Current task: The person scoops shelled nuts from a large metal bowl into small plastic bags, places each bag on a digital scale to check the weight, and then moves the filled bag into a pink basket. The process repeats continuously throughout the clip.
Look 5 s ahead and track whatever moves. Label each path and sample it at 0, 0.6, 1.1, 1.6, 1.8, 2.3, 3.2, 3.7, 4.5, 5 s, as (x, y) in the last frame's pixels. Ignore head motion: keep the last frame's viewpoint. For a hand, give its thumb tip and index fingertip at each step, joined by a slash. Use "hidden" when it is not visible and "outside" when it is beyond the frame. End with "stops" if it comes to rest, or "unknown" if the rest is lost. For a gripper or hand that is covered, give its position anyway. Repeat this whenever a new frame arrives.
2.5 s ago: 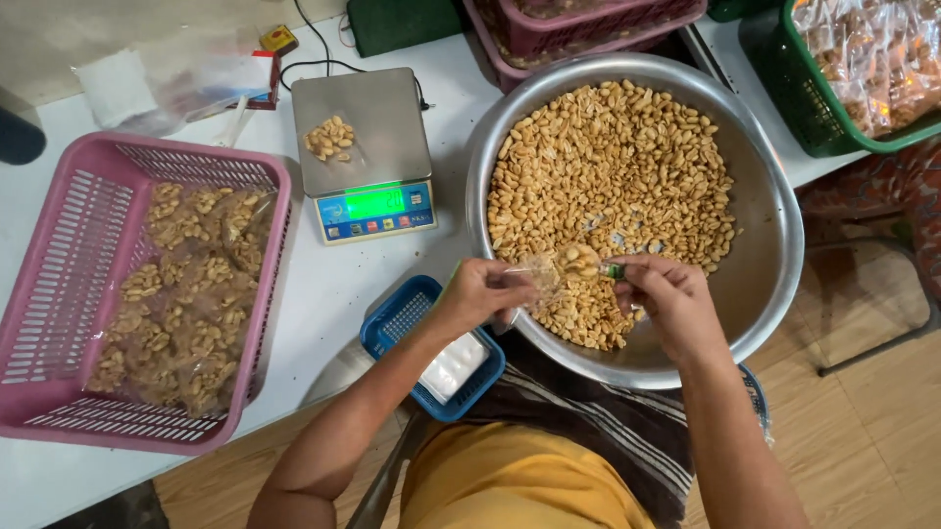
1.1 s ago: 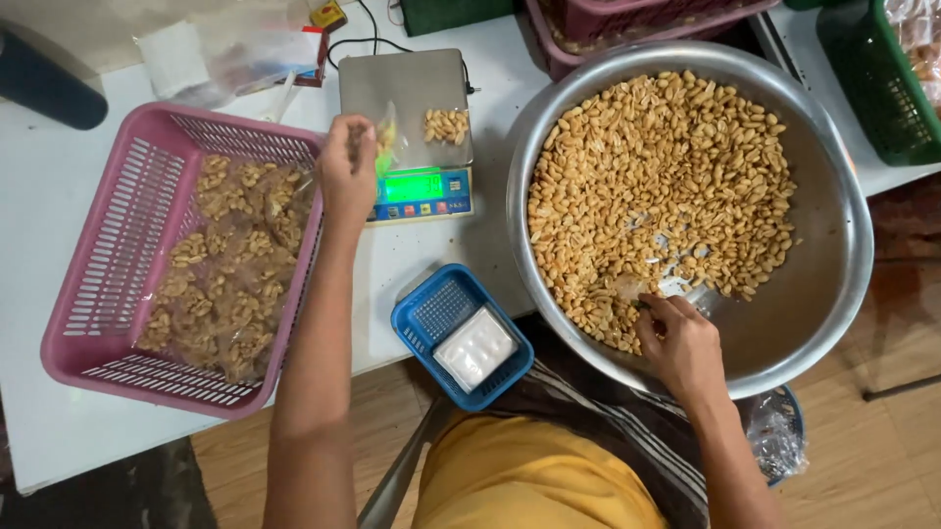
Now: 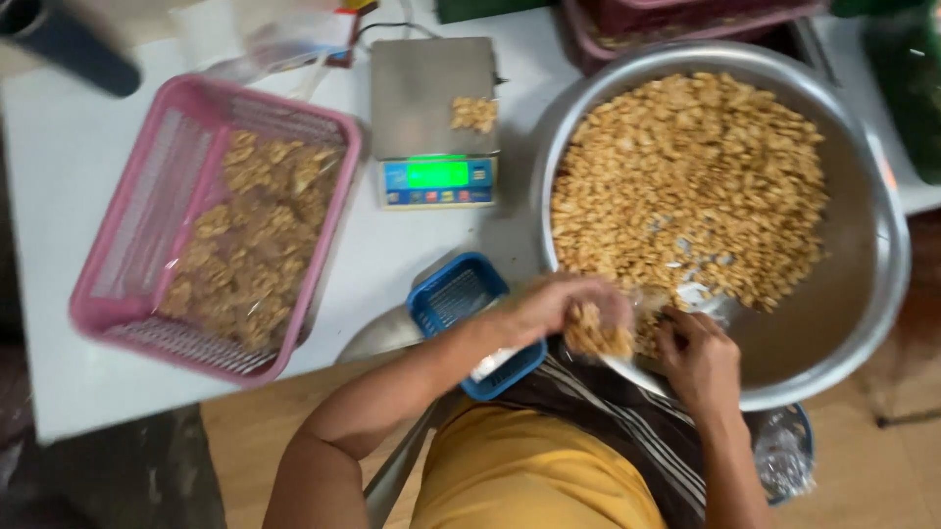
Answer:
small scoop with green handle: (656, 304) (690, 274) (646, 308) (651, 277) (655, 267) (682, 267) (676, 270) (709, 260) stops
small clear bag of nuts: (473, 115) (473, 115) (473, 115) (473, 115) (473, 115) (473, 115) (550, 206) (635, 289) (622, 295) (634, 295)
small clear bag of nuts: hidden hidden (481, 290) (602, 283) (624, 280) (609, 251) (411, 97) stops
left hand: (593, 272)/(612, 287) (407, 237)/(392, 213) (480, 304)/(480, 303) (601, 301)/(594, 287) (626, 299)/(626, 268) (602, 232)/(608, 227) (532, 193)/(534, 160) (621, 320)/(653, 267) (614, 326)/(634, 273) (628, 313)/(639, 274)
right hand: (659, 330)/(665, 312) (712, 293)/(702, 297) (666, 315)/(655, 311) (696, 295)/(681, 282) (668, 307)/(666, 290) (687, 301)/(686, 287) (711, 302)/(699, 284) (735, 298)/(730, 277) (747, 297)/(732, 281) (751, 304)/(740, 278)

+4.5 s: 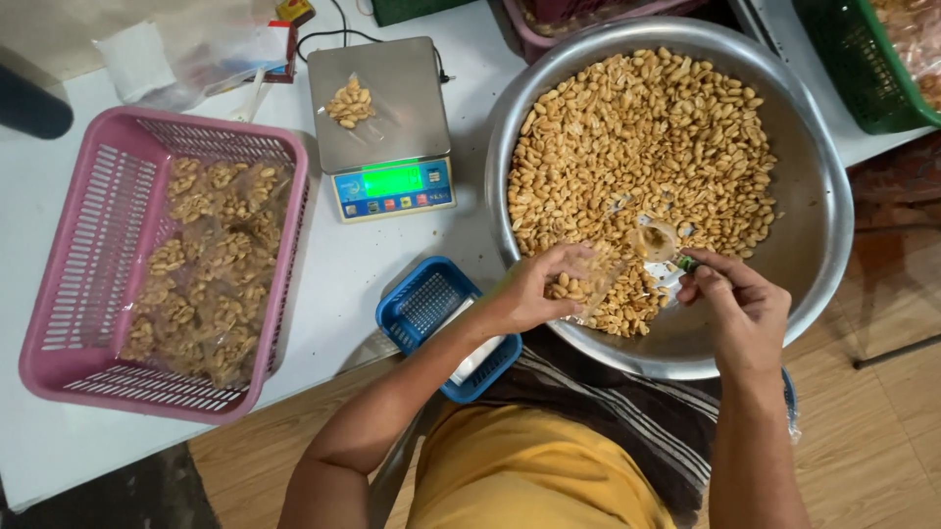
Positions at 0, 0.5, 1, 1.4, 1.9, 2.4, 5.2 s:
small scoop with green handle: (659, 241) (658, 239) (645, 256) (628, 263) (626, 272) stops
small clear bag of nuts: (585, 279) (596, 278) (229, 245) (284, 221) (398, 83) stops
small clear bag of nuts: (350, 104) (350, 104) (350, 104) (350, 104) (326, 128) (303, 150) hidden
left hand: (580, 312)/(593, 256) (592, 297)/(599, 257) (229, 238)/(224, 236) (265, 219)/(260, 210) (396, 111)/(400, 93) (258, 119)/(258, 119) (423, 343)/(435, 299)
right hand: (702, 267)/(686, 253) (706, 273)/(694, 249) (683, 282)/(672, 266) (663, 285)/(654, 271) (663, 290)/(651, 277) (661, 291)/(652, 279) (643, 291)/(636, 276)

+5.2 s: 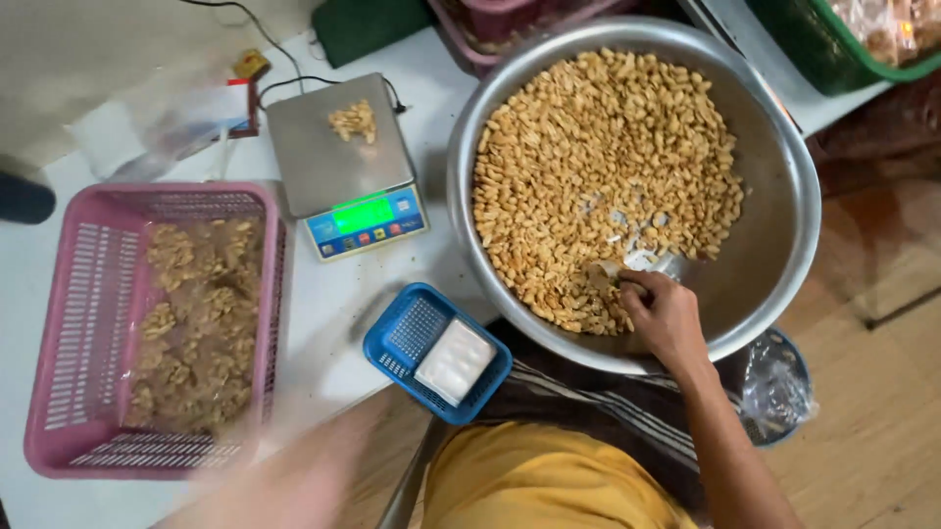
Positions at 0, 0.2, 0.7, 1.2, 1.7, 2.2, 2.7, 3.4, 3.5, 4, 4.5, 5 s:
small scoop with green handle: (606, 273) (606, 237) (558, 222) (580, 237) (603, 216) (606, 257) (599, 278) (606, 281) (608, 281) (595, 273) (601, 215) (574, 271)
small clear bag of nuts: (351, 121) (351, 121) (351, 121) (351, 121) (351, 121) (351, 121) (359, 134) (559, 284) (565, 297) (209, 390) hidden hidden
small clear bag of nuts: hidden hidden (441, 318) (512, 256) (573, 246) (359, 112) (293, 145) stops
small clear bag of nuts: hidden hidden hidden hidden hidden hidden hidden hidden hidden hidden (459, 318) (461, 292)
left hand: (398, 382)/(403, 336) (460, 354)/(437, 334) (438, 318)/(450, 316) (518, 268)/(513, 262) (569, 272)/(571, 230) (355, 113)/(357, 112) (348, 130)/(347, 126) (556, 248)/(563, 254) (556, 262)/(565, 273) (211, 430)/(197, 417) (462, 327)/(450, 322) (477, 293)/(481, 290)
right hand: (627, 290)/(619, 276) (622, 261)/(618, 249) (571, 231)/(563, 222) (617, 232)/(606, 230) (626, 254)/(621, 237) (628, 276)/(623, 262) (618, 296)/(614, 283) (614, 294)/(611, 280) (614, 295)/(611, 280) (618, 287)/(610, 274) (612, 238)/(607, 229) (604, 266)/(593, 267)

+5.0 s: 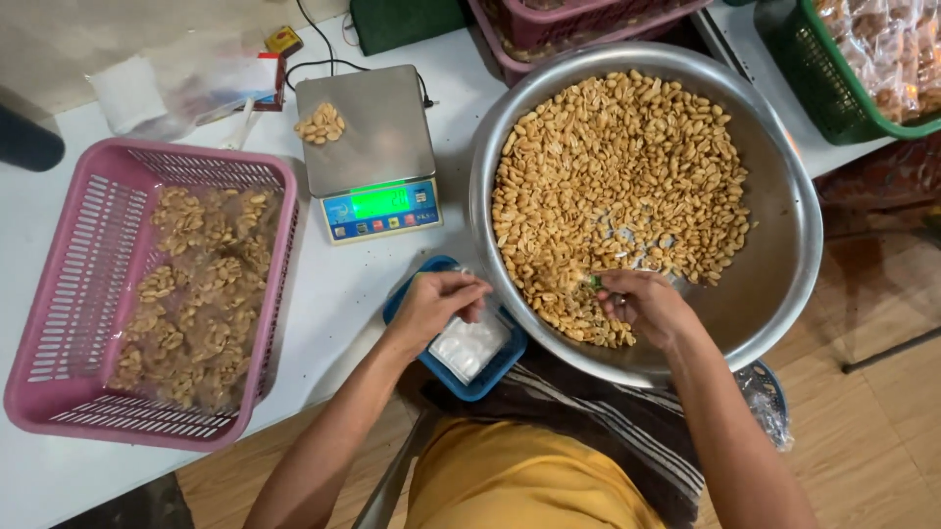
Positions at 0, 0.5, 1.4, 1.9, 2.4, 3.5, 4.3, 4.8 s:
small scoop with green handle: (578, 281) (590, 244) (615, 259) (594, 277) (595, 281) hidden (598, 281) (594, 284)
small clear bag of nuts: (321, 125) (321, 125) (321, 125) (313, 126) (546, 277) (599, 318) (629, 343) (186, 189)
small clear bag of nuts: (470, 288) (559, 289) (458, 129) (382, 134) stops
left hand: (484, 291)/(488, 289) (576, 282)/(571, 257) (461, 131)/(460, 130) (306, 137)/(305, 135) (538, 267)/(551, 231) (591, 283)/(603, 280) (604, 297)/(621, 301) (200, 224)/(207, 197)
right hand: (609, 278)/(596, 279) (615, 272)/(612, 254) (644, 286)/(636, 271) (618, 299)/(615, 282) (620, 297)/(614, 282) (614, 303)/(614, 288) (629, 294)/(619, 277) (624, 296)/(616, 285)

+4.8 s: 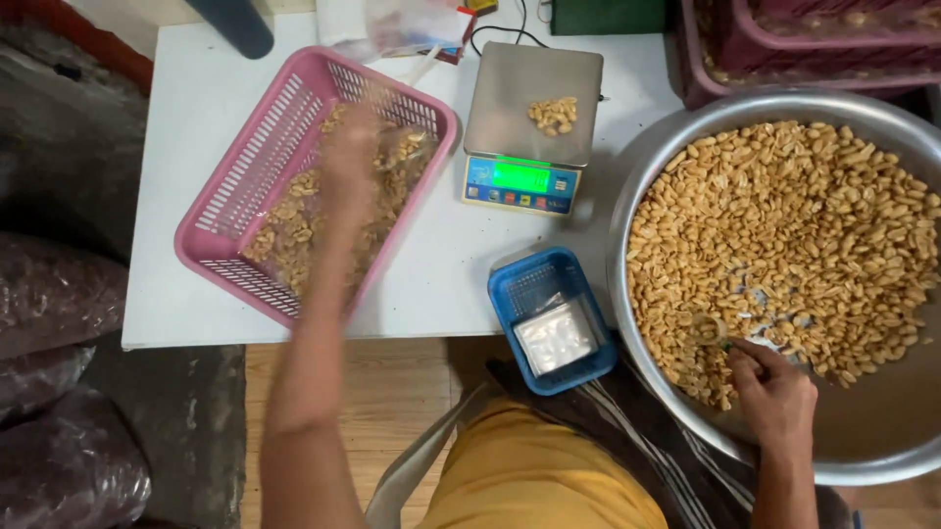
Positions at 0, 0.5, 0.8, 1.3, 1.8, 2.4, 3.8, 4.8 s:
small scoop with green handle: (709, 334) (758, 253) (738, 237) (723, 286) (734, 279) (683, 315) (681, 328) (805, 290)
small clear bag of nuts: hidden hidden hidden hidden (555, 287) (628, 322) (696, 269) (711, 300)
left hand: (373, 146)/(385, 124) (558, 322)/(543, 289) (550, 331)/(549, 319) (566, 328)/(565, 316) (554, 296)/(557, 257) (635, 316)/(638, 314) (696, 275)/(685, 270) (706, 287)/(708, 279)
right hand: (741, 357)/(733, 344) (783, 272)/(784, 286) (730, 259)/(733, 253) (738, 316)/(729, 296) (752, 295)/(748, 281) (712, 323)/(701, 316) (708, 339)/(699, 332) (828, 334)/(834, 312)

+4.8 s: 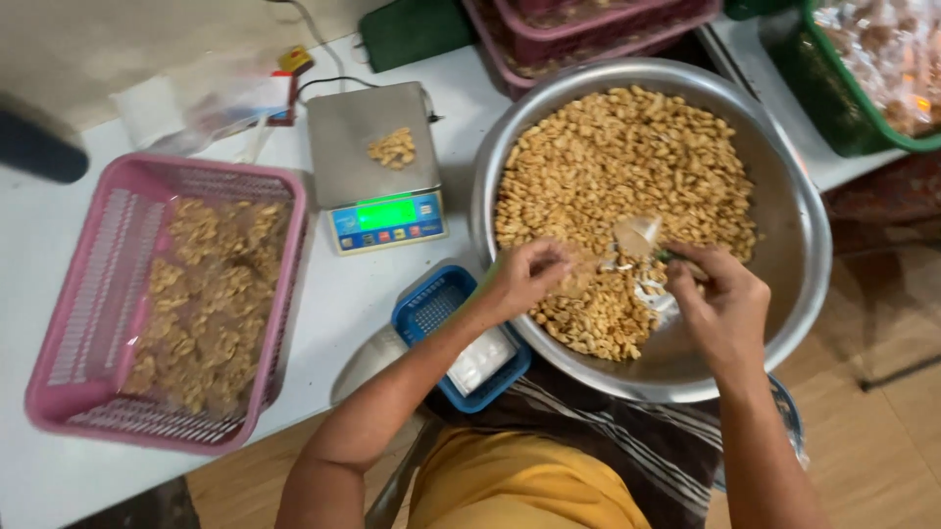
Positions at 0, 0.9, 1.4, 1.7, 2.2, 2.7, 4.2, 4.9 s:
small scoop with green handle: (638, 238) (577, 281) (603, 240) (623, 253) (583, 276) (570, 242) (615, 258) (604, 278)
small clear bag of nuts: (391, 147) (412, 177) (556, 272) (298, 293) hidden hidden hidden hidden
small clear bag of nuts: (573, 272) (337, 149) (337, 149) (337, 149) (337, 149) (337, 149) (337, 149) (237, 203)
small clear bag of nuts: hidden hidden hidden hidden hidden (458, 309) (493, 164) (398, 159)
left hand: (569, 261)/(569, 254) (390, 154)/(390, 147) (556, 297)/(565, 246) (313, 297)/(328, 285) (386, 324)/(374, 311) (451, 324)/(455, 330) (474, 165)/(478, 161) (220, 207)/(216, 205)
right hand: (668, 270)/(665, 249) (613, 298)/(600, 284) (629, 282)/(626, 261) (648, 282)/(646, 265) (616, 282)/(608, 281) (580, 264)/(572, 259) (648, 274)/(636, 264) (634, 293)/(626, 280)

